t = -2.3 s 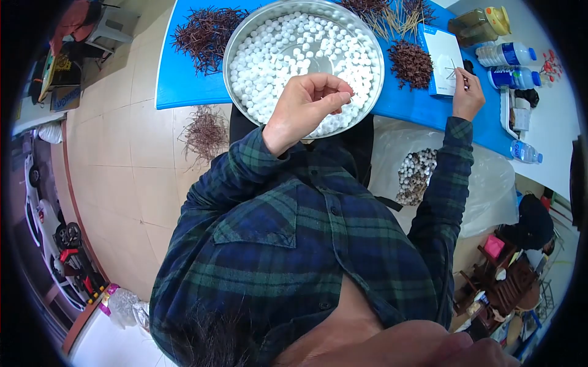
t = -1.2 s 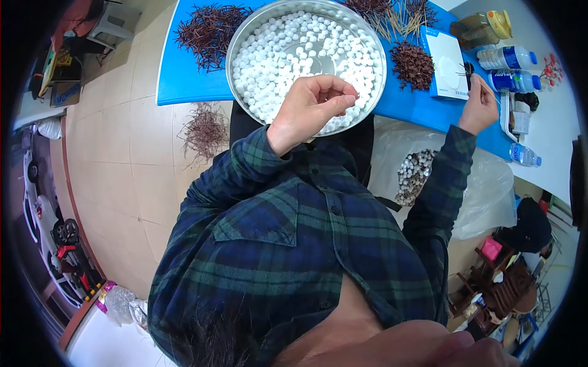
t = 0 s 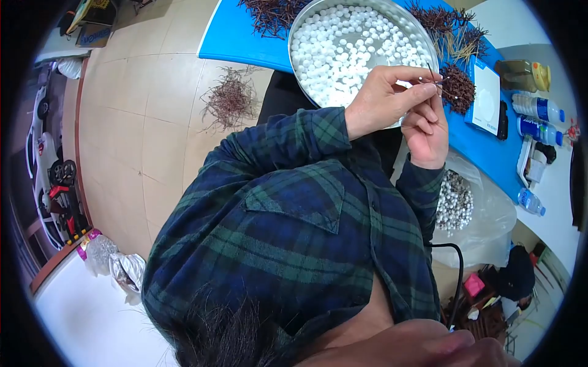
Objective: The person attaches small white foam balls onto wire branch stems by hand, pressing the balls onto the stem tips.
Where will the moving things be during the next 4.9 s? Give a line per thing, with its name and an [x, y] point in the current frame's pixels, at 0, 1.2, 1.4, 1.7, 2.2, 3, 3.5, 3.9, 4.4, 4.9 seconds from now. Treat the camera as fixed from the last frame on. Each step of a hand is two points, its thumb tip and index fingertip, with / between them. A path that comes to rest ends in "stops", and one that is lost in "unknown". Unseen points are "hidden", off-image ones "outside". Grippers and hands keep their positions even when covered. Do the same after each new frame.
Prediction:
brown wire branch stem: [435, 83] [491, 114] [496, 116] [494, 112] [490, 108] [461, 91] [420, 76] [360, 37] [354, 50] [357, 52]
left hand: [429, 94]/[437, 83] [416, 106]/[420, 101] [414, 106]/[417, 102] [412, 105]/[416, 103] [411, 104]/[416, 101] [425, 107]/[430, 98] [416, 80]/[425, 75] [363, 41]/[373, 43] [357, 53]/[363, 55] [359, 55]/[365, 57]
right hand: [435, 93]/[427, 79] [497, 126]/[495, 116] [504, 124]/[501, 119] [501, 114]/[501, 114] [495, 107]/[496, 109] [466, 99]/[461, 86] [419, 88]/[407, 77] [402, 86]/[402, 76] [380, 85]/[381, 68] [385, 83]/[380, 76]

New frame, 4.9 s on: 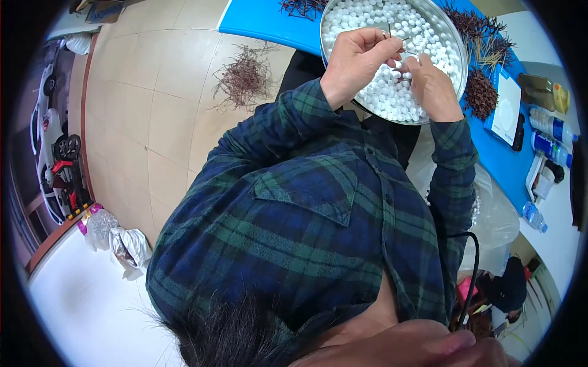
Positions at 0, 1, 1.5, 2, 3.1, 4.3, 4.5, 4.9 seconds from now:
brown wire branch stem: [395, 43] [415, 60] [422, 66] [424, 72] [428, 81] stops
white foam ball: hidden hidden [444, 66] [460, 72] [444, 84] [439, 82] stops
white foam ball: hidden hidden [443, 85] hidden [466, 103] [461, 101] [459, 101] [456, 95]
left hand: [397, 47]/[401, 50] [416, 61]/[420, 66] [423, 69]/[426, 73] [425, 77]/[428, 76] [429, 83]/[428, 83] [430, 84]/[428, 85] [428, 85]/[428, 85] [426, 87]/[426, 84]
right hand: [414, 78]/[409, 70] [436, 72]/[426, 60] [448, 69]/[437, 58] [466, 73]/[457, 71] [448, 87]/[448, 74] [444, 85]/[440, 73] stops

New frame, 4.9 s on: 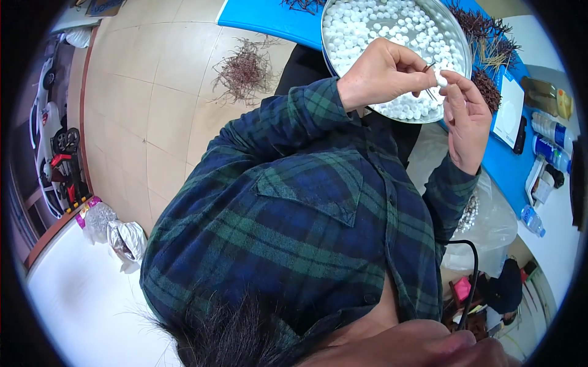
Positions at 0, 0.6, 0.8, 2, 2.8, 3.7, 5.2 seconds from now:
brown wire branch stem: [430, 79] [424, 74] [427, 75] [428, 83] [430, 84] [430, 91] [425, 79]
white foam ball: [460, 96] [456, 87] [451, 82] [442, 78] hidden [441, 85] hidden
white foam ball: hidden hidden hidden hidden [469, 92] [447, 81] hidden
white foam ball: hidden hidden hidden hidden [471, 124] hidden [466, 105]
left hand: [429, 86]/[429, 82] [425, 76]/[427, 70] [426, 78]/[427, 74] [430, 89]/[428, 83] [425, 84]/[426, 81] [430, 89]/[432, 88] [424, 76]/[419, 81]
right hand: [449, 85]/[446, 72] [458, 90]/[456, 75] [455, 87]/[455, 72] [453, 85]/[448, 71] [470, 94]/[464, 81] [450, 89]/[452, 74] [464, 92]/[459, 79]

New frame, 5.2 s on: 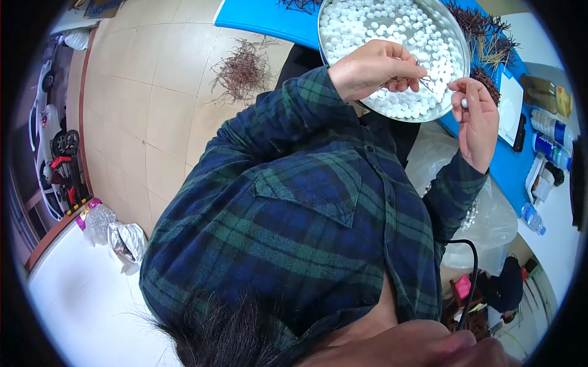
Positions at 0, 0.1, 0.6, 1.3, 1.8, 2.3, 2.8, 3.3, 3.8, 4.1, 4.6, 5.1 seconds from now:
brown wire branch stem: [423, 77] [422, 78] [423, 78] [427, 71] [430, 75] [435, 72] [436, 80] [435, 80] [434, 80] [433, 80] [406, 53] [408, 50]
white foam ball: hidden hidden [417, 56] [413, 54] [419, 58] [422, 57] [424, 66] [422, 67] [420, 67] [419, 67] [389, 40] [392, 36]
white foam ball: hidden hidden hidden [417, 42] [419, 46] [422, 49] [424, 52] [423, 53] [423, 54] [421, 53] hidden hidden
white foam ball: [465, 103] [462, 101] [449, 101] hidden hidden [455, 99] [455, 89] [449, 89] [445, 88] [443, 87] hidden hidden
left hand: [422, 74]/[417, 79] [422, 73]/[419, 78] [424, 79]/[423, 79] [432, 72]/[427, 60] [433, 76]/[434, 70] [435, 77]/[434, 73] [436, 85]/[430, 77] [434, 85]/[427, 77] [435, 86]/[427, 79] [433, 84]/[429, 77] [410, 56]/[408, 64] [409, 53]/[406, 65]
right hand: [462, 89]/[457, 77] [462, 89]/[457, 78] [454, 105]/[451, 94] [411, 90]/[412, 85] [422, 85]/[426, 81] [449, 104]/[451, 92] [457, 98]/[460, 85] [451, 96]/[453, 83] unknown

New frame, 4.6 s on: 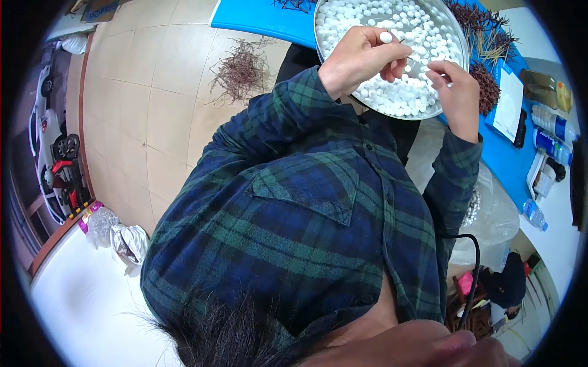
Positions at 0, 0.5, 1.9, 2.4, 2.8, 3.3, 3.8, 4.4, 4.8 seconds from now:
brown wire branch stem: [403, 50] [405, 47] [420, 58] [428, 61] [423, 66] [422, 65] [421, 65] [426, 68] [433, 69]
white foam ball: [386, 37] [389, 34] [406, 49] [414, 52] [416, 55] [415, 54] [414, 53] [429, 61] [434, 61]
left hand: [407, 53]/[405, 61] [407, 50]/[403, 63] [423, 63]/[420, 67] [428, 67]/[427, 75] [421, 68]/[424, 74] [421, 67]/[425, 72] [420, 67]/[423, 73] [431, 73]/[429, 80] [433, 74]/[426, 79]
right hand: [432, 74]/[431, 69] [417, 69]/[417, 66] [432, 78]/[436, 67] [441, 80]/[442, 69] [455, 97]/[453, 89] [474, 122]/[476, 117] [472, 112]/[472, 103] [472, 118]/[475, 114] [469, 122]/[472, 119]

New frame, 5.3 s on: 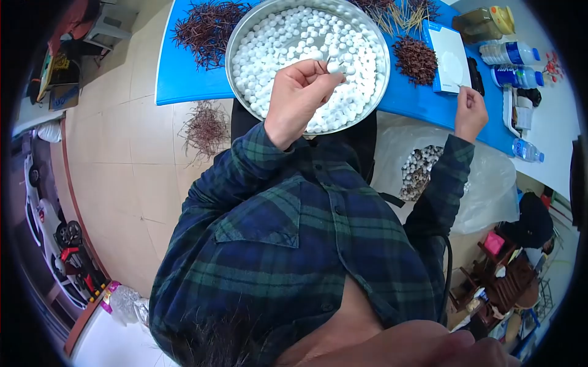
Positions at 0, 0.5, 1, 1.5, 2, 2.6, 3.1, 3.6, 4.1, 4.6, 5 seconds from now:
brown wire branch stem: [334, 72] [333, 73] [337, 74] [342, 73] [339, 75] [337, 77] [339, 79] [340, 80] [340, 79] [370, 93] [420, 147]
white foam ball: [334, 67] [333, 68] [332, 67] [338, 63] [332, 63] [332, 66] [335, 68] [338, 70] [335, 69] [356, 89] [420, 128]
white foam ball: hidden hidden hidden hidden hidden hidden hidden hidden hidden [384, 89] [434, 134]
white foam ball: hidden hidden hidden hidden hidden hidden hidden hidden hidden [382, 99] [431, 150]
small brown stem cap: [458, 86] [458, 83] [459, 82] [413, 83] [378, 74] [371, 76] [369, 77] [366, 79] [367, 78] hidden hidden
left hand: [338, 77]/[335, 82] [334, 78]/[334, 82] [338, 78]/[339, 83] [348, 76]/[355, 79] [346, 76]/[355, 79] [345, 77]/[350, 83] unknown
right hand: [460, 91]/[462, 90] [461, 85]/[462, 83] [463, 84]/[464, 82] [418, 87]/[423, 83] [380, 84]/[383, 78] [372, 85]/[375, 80] unknown

